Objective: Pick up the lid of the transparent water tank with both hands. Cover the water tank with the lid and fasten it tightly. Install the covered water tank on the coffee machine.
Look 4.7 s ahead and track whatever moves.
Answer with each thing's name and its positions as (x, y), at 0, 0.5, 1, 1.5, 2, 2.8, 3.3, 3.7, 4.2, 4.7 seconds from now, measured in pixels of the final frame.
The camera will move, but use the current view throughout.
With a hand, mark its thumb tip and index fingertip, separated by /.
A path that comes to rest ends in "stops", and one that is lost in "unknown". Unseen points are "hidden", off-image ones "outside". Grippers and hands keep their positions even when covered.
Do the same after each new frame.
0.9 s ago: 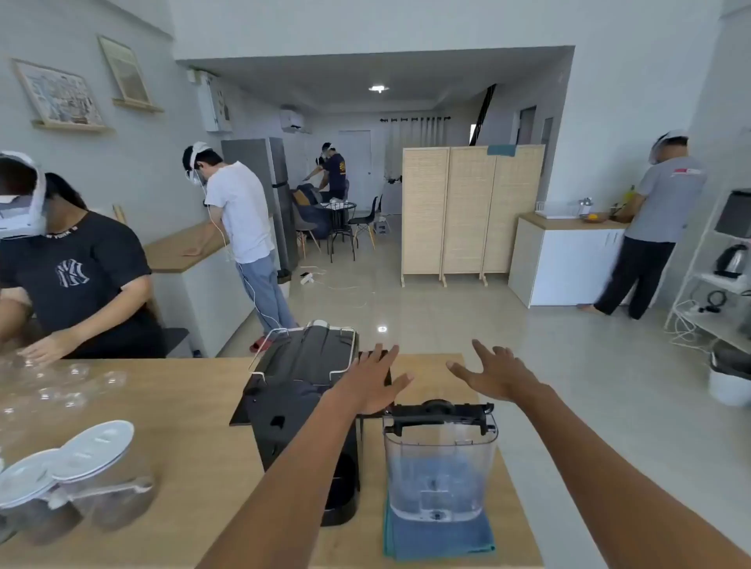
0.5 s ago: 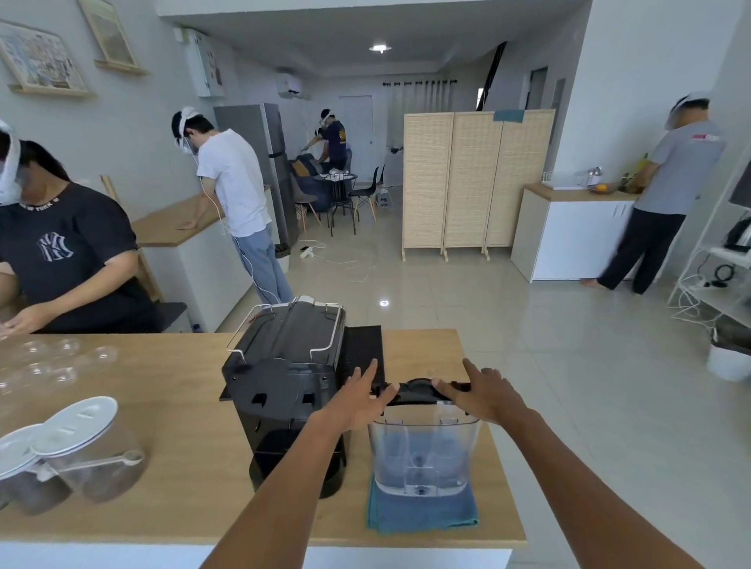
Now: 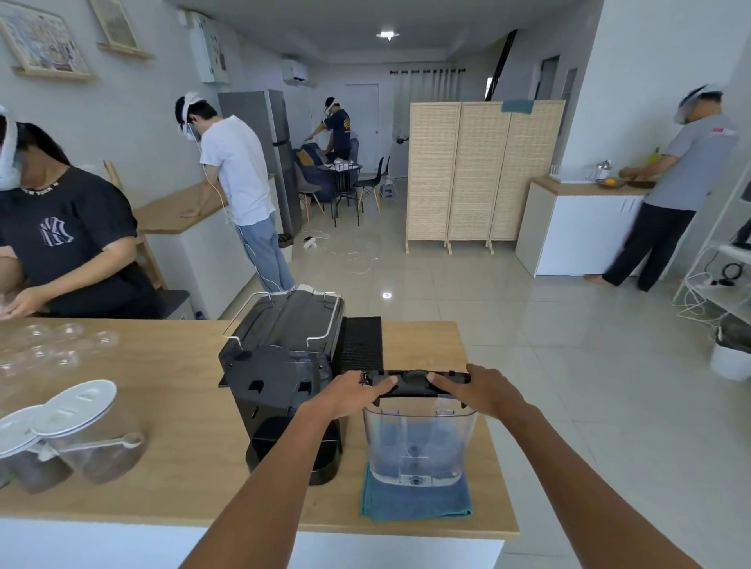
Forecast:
black water tank lid: (414, 382) (416, 384) (418, 380) (420, 382) (420, 384) (421, 396) (352, 380) (258, 370) (242, 358) (250, 367)
transparent water tank: (418, 440) (418, 440) (418, 440) (418, 440) (419, 441) (418, 446) (362, 433) (286, 432) (274, 416) (280, 426)
left hand: (397, 374)/(386, 389) (392, 384)/(382, 365) (392, 376)/(388, 344) (388, 357)/(386, 352) (390, 375)/(380, 355) (415, 424)/(393, 371) (336, 415)/(311, 361) (246, 405)/(228, 352) (233, 382)/(223, 337) (244, 395)/(230, 349)
right hand: (427, 375)/(460, 384) (431, 389)/(449, 359) (436, 374)/(452, 344) (454, 349)/(454, 345) (449, 377)/(456, 351) (433, 435)/(452, 373) (371, 418)/(397, 346) (278, 406)/(317, 337) (258, 388)/(307, 326) (264, 396)/(314, 341)

